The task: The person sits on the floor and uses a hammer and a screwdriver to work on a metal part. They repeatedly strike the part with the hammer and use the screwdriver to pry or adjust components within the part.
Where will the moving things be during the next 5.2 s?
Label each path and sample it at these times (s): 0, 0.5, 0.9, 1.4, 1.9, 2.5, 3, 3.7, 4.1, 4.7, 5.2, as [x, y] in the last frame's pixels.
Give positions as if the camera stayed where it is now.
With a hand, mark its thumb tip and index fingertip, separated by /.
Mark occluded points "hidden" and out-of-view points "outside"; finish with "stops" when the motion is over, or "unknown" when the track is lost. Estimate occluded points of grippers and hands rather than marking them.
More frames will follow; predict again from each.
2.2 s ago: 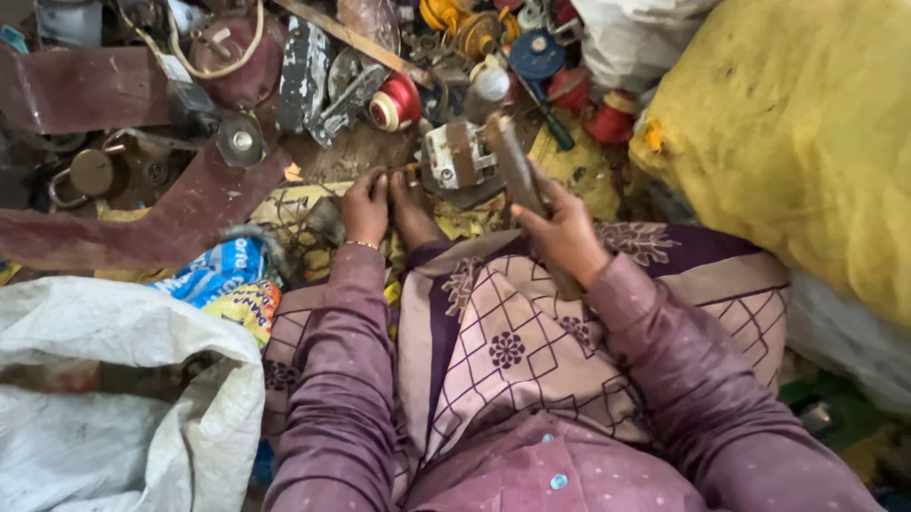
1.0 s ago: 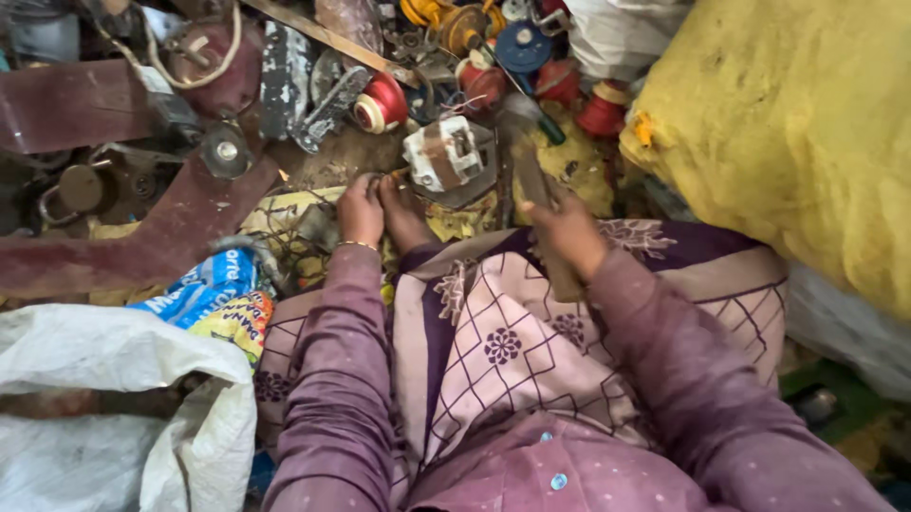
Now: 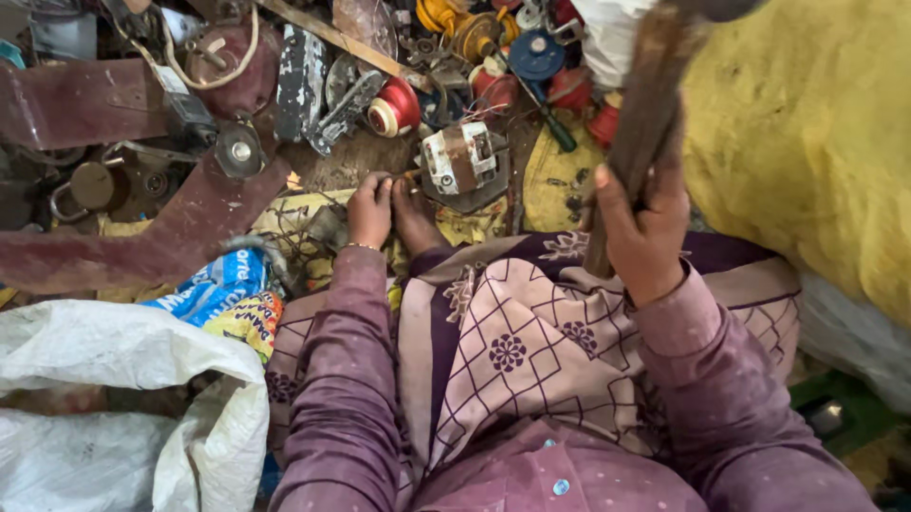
wooden-handled hammer: [648, 107] [594, 138] [525, 198] [588, 140] [610, 120] [591, 123] [546, 164] [547, 170] [591, 136] [571, 187] [557, 200]
right hand: [604, 180]/[662, 124] [585, 197]/[619, 135] [517, 230]/[530, 202] [552, 185]/[574, 174] [583, 171]/[593, 155] [576, 173]/[579, 162] [537, 210]/[543, 215] [541, 198]/[544, 217] [566, 164]/[581, 156] [553, 182]/[549, 199] [559, 182]/[545, 195]

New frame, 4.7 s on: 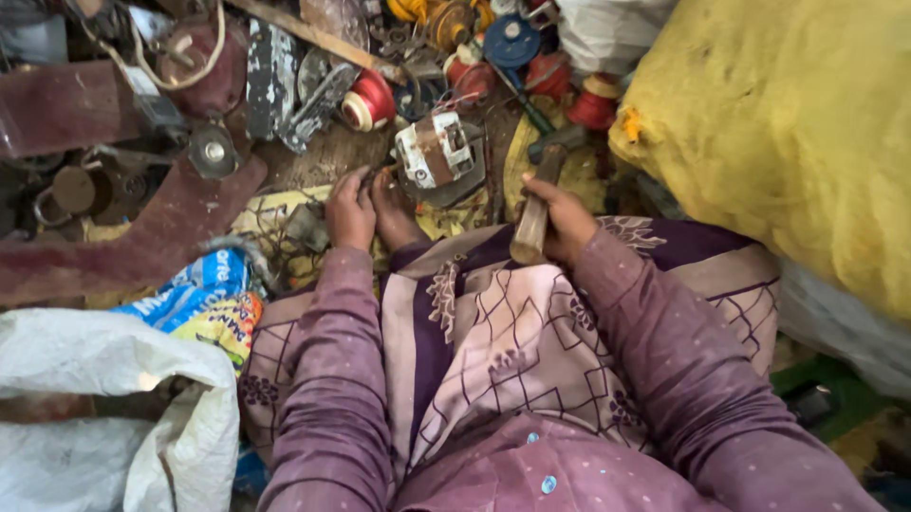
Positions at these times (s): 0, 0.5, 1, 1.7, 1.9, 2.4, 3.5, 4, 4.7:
wooden-handled hammer: [545, 181] [532, 195] [532, 197] [528, 200] stops
left hand: [364, 187]/[365, 169] [364, 183]/[367, 167] [398, 191]/[391, 180] [429, 203]/[420, 194] [426, 202]/[419, 193] [383, 185]/[378, 182] [384, 182]/[381, 178] [400, 190]/[396, 178] [292, 166]/[281, 162]

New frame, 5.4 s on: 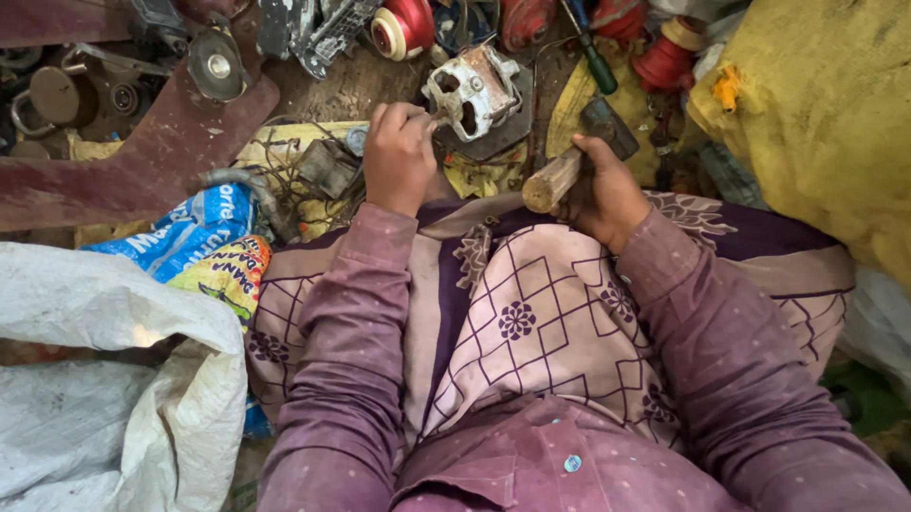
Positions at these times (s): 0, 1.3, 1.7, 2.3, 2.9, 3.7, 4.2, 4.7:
left hand: [430, 126]/[428, 122] [399, 109]/[408, 125] [386, 122]/[378, 128] [445, 140]/[431, 120] [463, 159]/[420, 72] [450, 106]/[413, 82] [474, 159]/[414, 62] [468, 155]/[427, 58]

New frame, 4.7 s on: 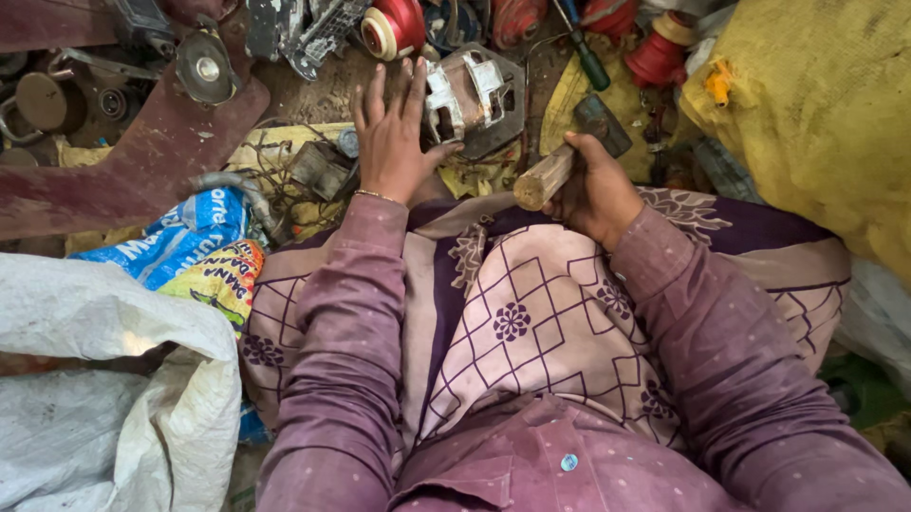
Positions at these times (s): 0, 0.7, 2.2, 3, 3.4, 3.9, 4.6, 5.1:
left hand: [460, 155]/[416, 59] [458, 127]/[420, 67] [442, 128]/[409, 64] [371, 102]/[378, 132] [374, 103]/[386, 124] [375, 101]/[386, 122] [394, 120]/[396, 114] [395, 123]/[396, 121]

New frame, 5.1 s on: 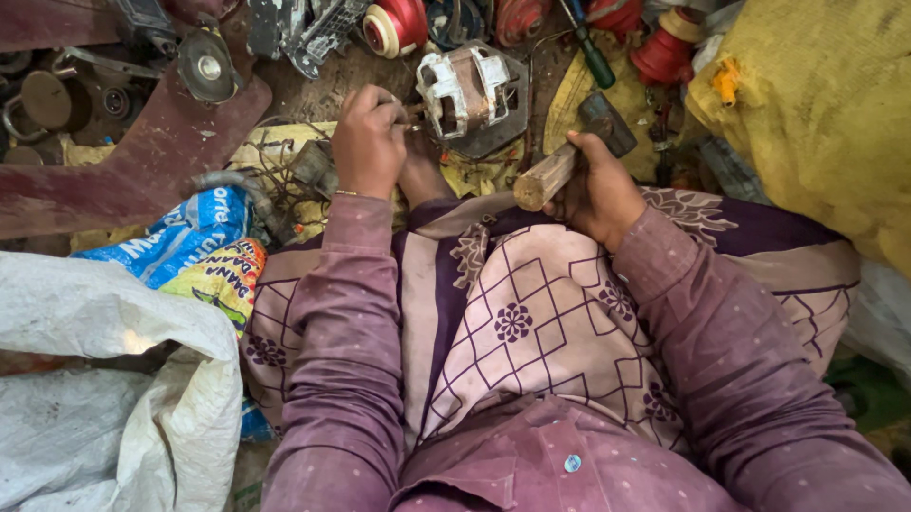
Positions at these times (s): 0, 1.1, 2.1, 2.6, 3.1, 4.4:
white and brown electric motor with shaft: [464, 90] [468, 88] [485, 123] [483, 121] [480, 124] [462, 87]
left hand: [399, 122]/[400, 121] [452, 128]/[394, 58] [469, 180]/[478, 138] [458, 156]/[432, 110] [464, 154]/[436, 92] [475, 138]/[425, 58]

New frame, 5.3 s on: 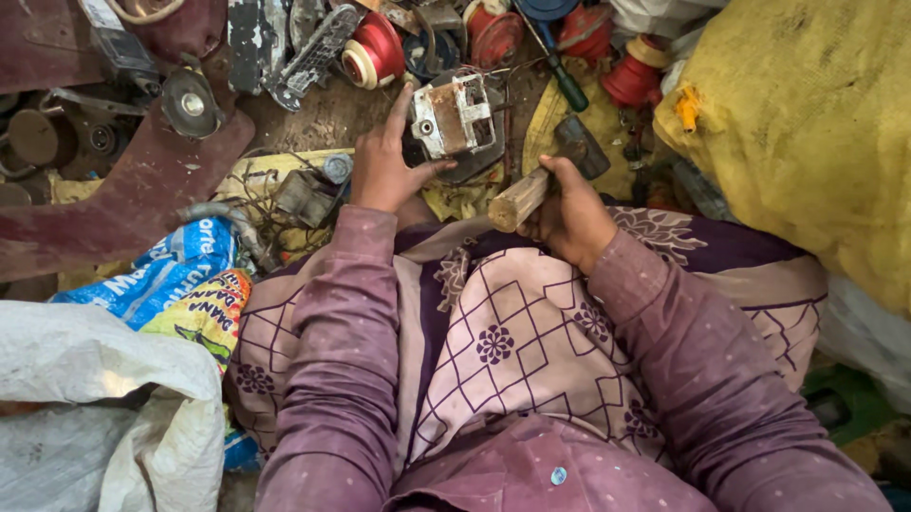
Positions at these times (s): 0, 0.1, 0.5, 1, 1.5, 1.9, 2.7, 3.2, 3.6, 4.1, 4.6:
wooden-handled hammer: [541, 178] [540, 179] [542, 180] [532, 184] [551, 187] [554, 213] [511, 199] [530, 198] [608, 194] [596, 201] [590, 207]
white and brown electric motor with shaft: [451, 117] [451, 117] [449, 118] [439, 128] [433, 154] stops
left hand: [453, 168]/[406, 80] [455, 169]/[408, 86] [468, 161]/[418, 97] [461, 166]/[397, 106] [381, 214]/[362, 194] [357, 257]/[360, 228] [336, 241]/[307, 216] [385, 230]/[367, 211] [364, 203]/[355, 191] [390, 183]/[372, 187] [390, 179]/[375, 201]
right hand: [548, 158]/[518, 181] [548, 158]/[519, 180] [549, 159]/[519, 179] [536, 165]/[512, 185] [547, 171]/[525, 181] [550, 210]/[543, 207] [512, 160]/[506, 167] [508, 175]/[489, 183] [664, 171]/[628, 161] [631, 186]/[593, 197] [621, 198]/[584, 198]

